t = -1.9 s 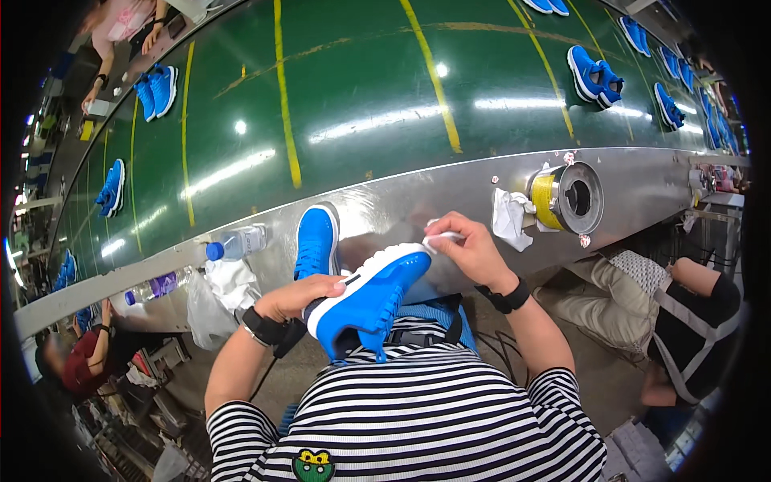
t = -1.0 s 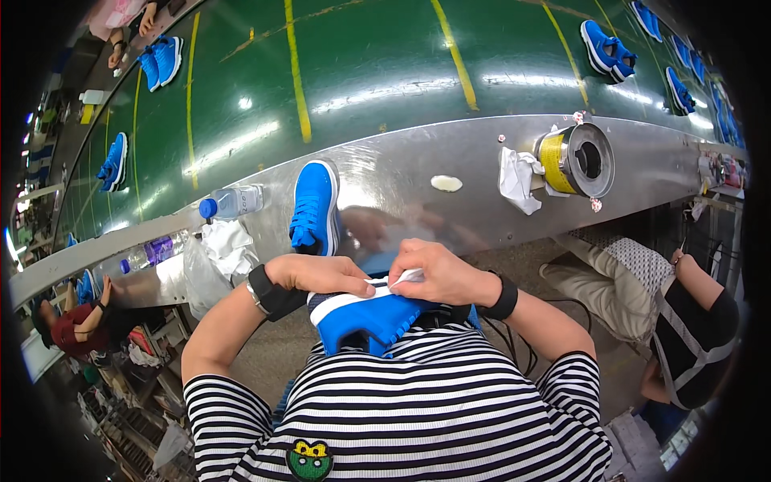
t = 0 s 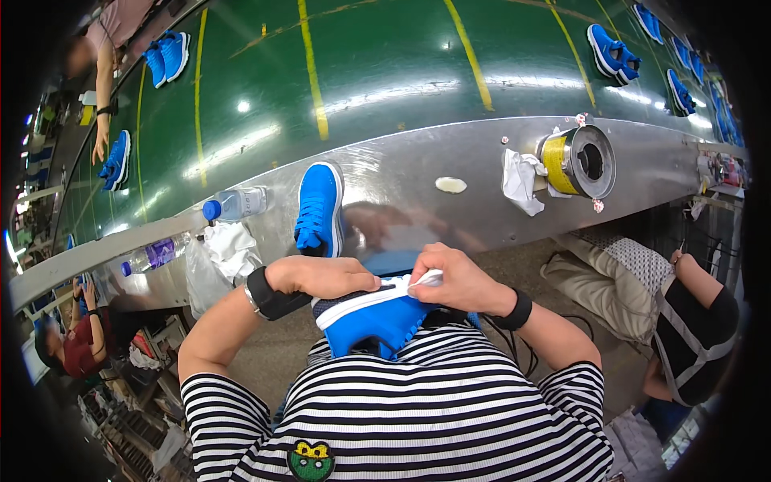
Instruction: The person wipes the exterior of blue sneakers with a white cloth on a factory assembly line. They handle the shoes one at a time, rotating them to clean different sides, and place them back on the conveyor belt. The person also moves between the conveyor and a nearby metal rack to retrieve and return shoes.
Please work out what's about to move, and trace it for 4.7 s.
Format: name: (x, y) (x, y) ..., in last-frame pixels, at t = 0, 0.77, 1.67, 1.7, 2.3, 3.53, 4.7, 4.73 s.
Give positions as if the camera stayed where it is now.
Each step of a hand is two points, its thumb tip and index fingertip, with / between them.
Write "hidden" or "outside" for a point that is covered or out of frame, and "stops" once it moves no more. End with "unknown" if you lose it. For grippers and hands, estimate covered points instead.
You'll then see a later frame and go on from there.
blue sneaker with white sole: (373, 316) (365, 314) (362, 323) (362, 324) (368, 321) (367, 296) (354, 226) (354, 227)
small white cloth: (426, 280) (416, 276) hidden hidden hidden (463, 241) (416, 177) (416, 180)
left hand: (382, 281)/(368, 299) (369, 276)/(360, 294) (374, 277)/(370, 294) (375, 278)/(371, 294) (382, 279)/(380, 291) (354, 276)/(360, 282) (327, 225)/(381, 226) (329, 225)/(382, 225)
right hand: (413, 292)/(416, 285) (406, 287)/(409, 278) (367, 308)/(361, 303) (371, 308)/(363, 303) (372, 313)/(361, 314) (456, 242)/(456, 236) (406, 178)/(407, 173) (406, 182)/(407, 176)

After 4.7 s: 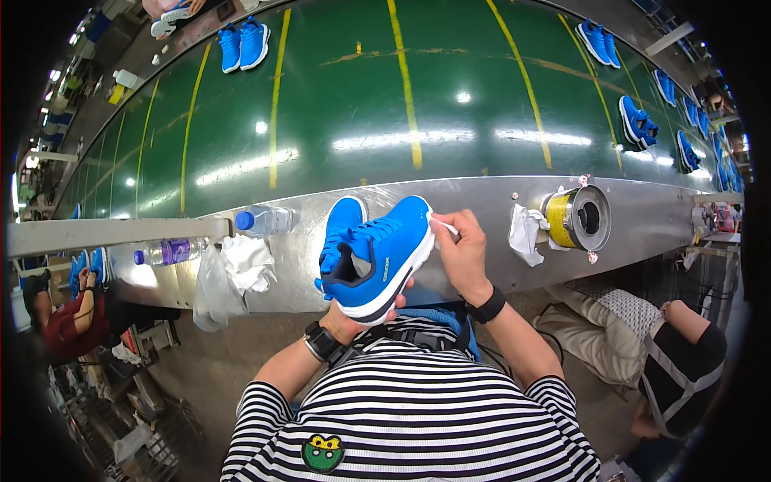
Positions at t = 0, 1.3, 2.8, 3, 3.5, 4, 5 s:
blue sneaker with white sole: (381, 258) (402, 219) (402, 219) (402, 219) (402, 219) (402, 219) (408, 222)
blue sneaker with white sole: (342, 233) (344, 242) (357, 300) (350, 315) (340, 322) (346, 273) (368, 224)
small white cloth: (441, 223) (416, 265) (388, 240) (388, 247) (361, 262) (333, 292) (482, 244)
left hand: (356, 253)/(404, 260) (344, 270)/(329, 243) (357, 338)/(339, 285) (333, 307)/(349, 290) (332, 294)/(350, 275) (330, 259)/(342, 240) (347, 228)/(351, 223)
right hand: (433, 224)/(434, 218) (429, 255)/(417, 241) (389, 231)/(386, 225) (387, 242)/(385, 236) (362, 269)/(360, 262) (342, 307)/(338, 307) (388, 294)/(372, 265)

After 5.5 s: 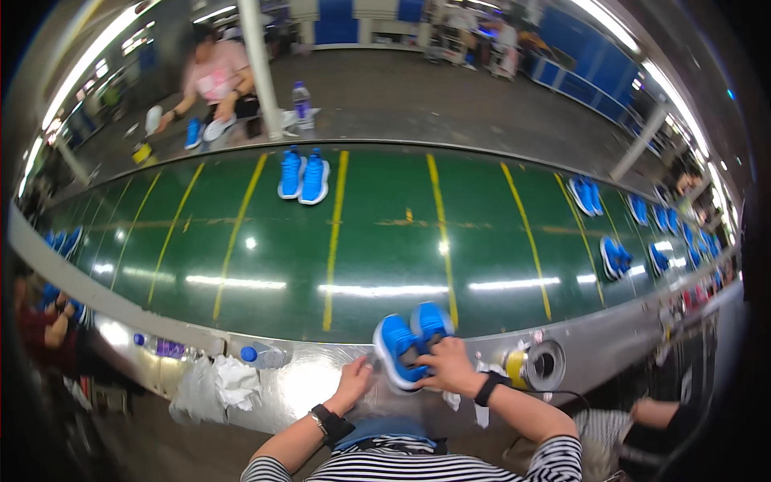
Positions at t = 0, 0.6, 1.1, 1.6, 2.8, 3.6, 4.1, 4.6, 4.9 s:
blue sneaker with white sole: (434, 331) (517, 261) (525, 277) (525, 277) hidden hidden hidden hidden hidden
blue sneaker with white sole: (399, 352) (491, 268) (506, 284) (506, 284) hidden hidden hidden hidden hidden
left hand: (368, 368)/(363, 357) (354, 415)/(348, 376) (336, 405)/(346, 368) outside outside unknown
right hand: (417, 383)/(420, 363) (484, 303)/(488, 289) outside/(443, 481) outside unknown

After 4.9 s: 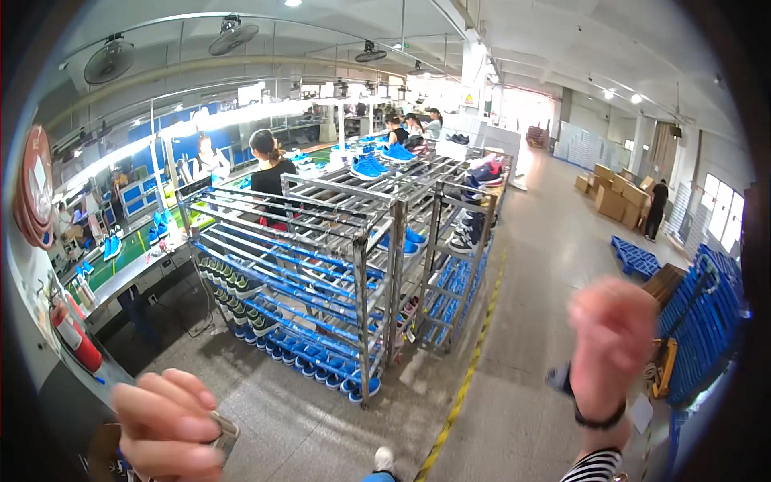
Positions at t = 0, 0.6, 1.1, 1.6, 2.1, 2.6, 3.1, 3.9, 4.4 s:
blue sneaker with white sole: (376, 165) (376, 165) (377, 165) (374, 175) (365, 162) (375, 147) (375, 337) hidden hidden
blue sneaker with white sole: (364, 169) (364, 169) (366, 170) (369, 186) (386, 169) (395, 159) (408, 318) outside hidden
small red and white sticker: hidden hidden hidden hidden hidden hidden (425, 314) outside hidden
left hand: outside/(207, 471) (378, 245)/(391, 227) (417, 215)/(406, 204) (415, 218)/(408, 212) (414, 214)/(406, 210) (413, 210)/(403, 197) (397, 343)/(371, 336) unknown
right hand: (585, 337)/(588, 309) (443, 154)/(439, 146) (359, 151)/(363, 149) (361, 169)/(360, 167) (381, 159)/(373, 159) (393, 152)/(388, 148) (404, 292)/(411, 299) unknown

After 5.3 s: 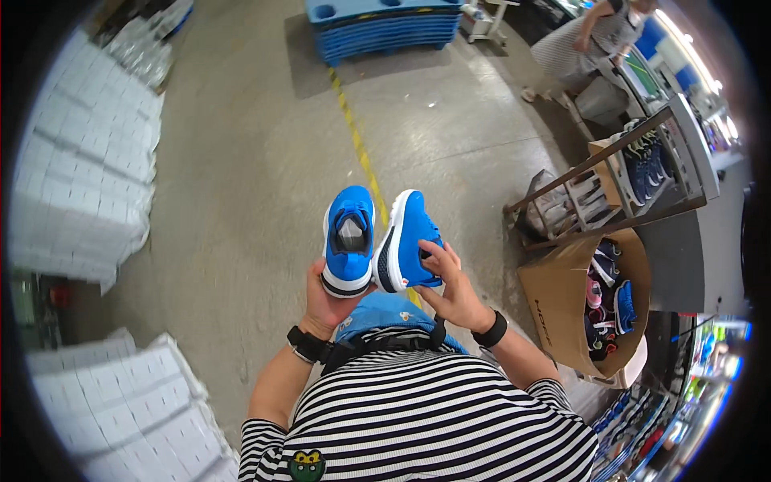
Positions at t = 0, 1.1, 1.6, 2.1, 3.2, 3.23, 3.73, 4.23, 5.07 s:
blue sneaker with white sole: (349, 240) (408, 26) outside outside outside outside outside outside outside
blue sneaker with white sole: (407, 241) (485, 3) outside outside outside outside outside stops
small red and white sticker: (405, 283) (477, 1) outside outside outside outside outside stops
left hand: (321, 256)/(356, 243) (399, 15)/(416, 25) outside outside outside outside outside outside outside
right hand: (420, 291)/(424, 245) (483, 12)/(494, 3) (505, 0)/outside outside outside outside outside stops

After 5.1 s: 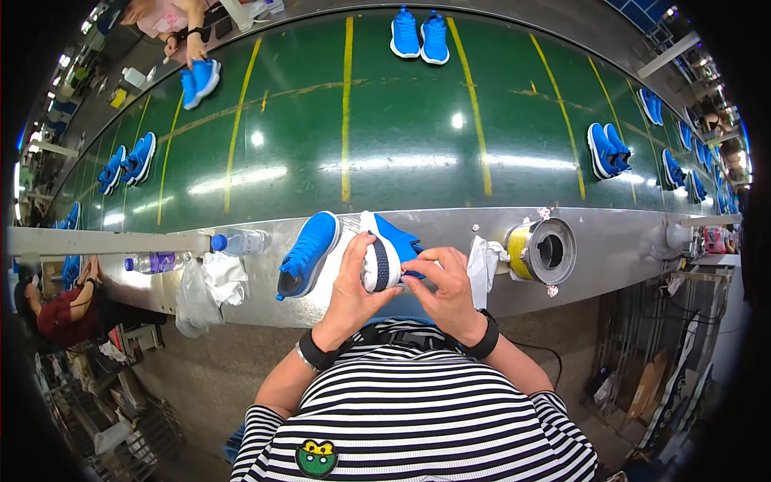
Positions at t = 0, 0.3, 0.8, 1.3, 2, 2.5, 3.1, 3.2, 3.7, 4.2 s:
small white cloth: (445, 266) (445, 266) (445, 266) (445, 266) (445, 266) (443, 266) (553, 255) (546, 254) (547, 251) (432, 266)
blue sneaker with white sole: (387, 253) (390, 253) (375, 280) (394, 289) (377, 283) (385, 282) (380, 284) (379, 284) (384, 285) (373, 276)
small red and white sticker: (402, 276) (428, 259) (456, 240) (475, 227) stops
left hand: (397, 291)/(372, 237) (394, 290)/(371, 238) (363, 308)/(348, 250) (367, 304)/(381, 255) (347, 245)/(352, 244) (388, 276)/(359, 241) (371, 265)/(357, 234) (370, 266)/(357, 234) (381, 276)/(353, 233) (374, 273)/(369, 246)
right hand: (412, 278)/(409, 267) (418, 267)/(420, 262) (473, 227)/(474, 227) (428, 259)/(423, 250) (397, 291)/(397, 280) (444, 268)/(446, 265) (549, 258)/(549, 256) (545, 257)/(544, 256) (550, 255)/(549, 252) (424, 270)/(420, 265)

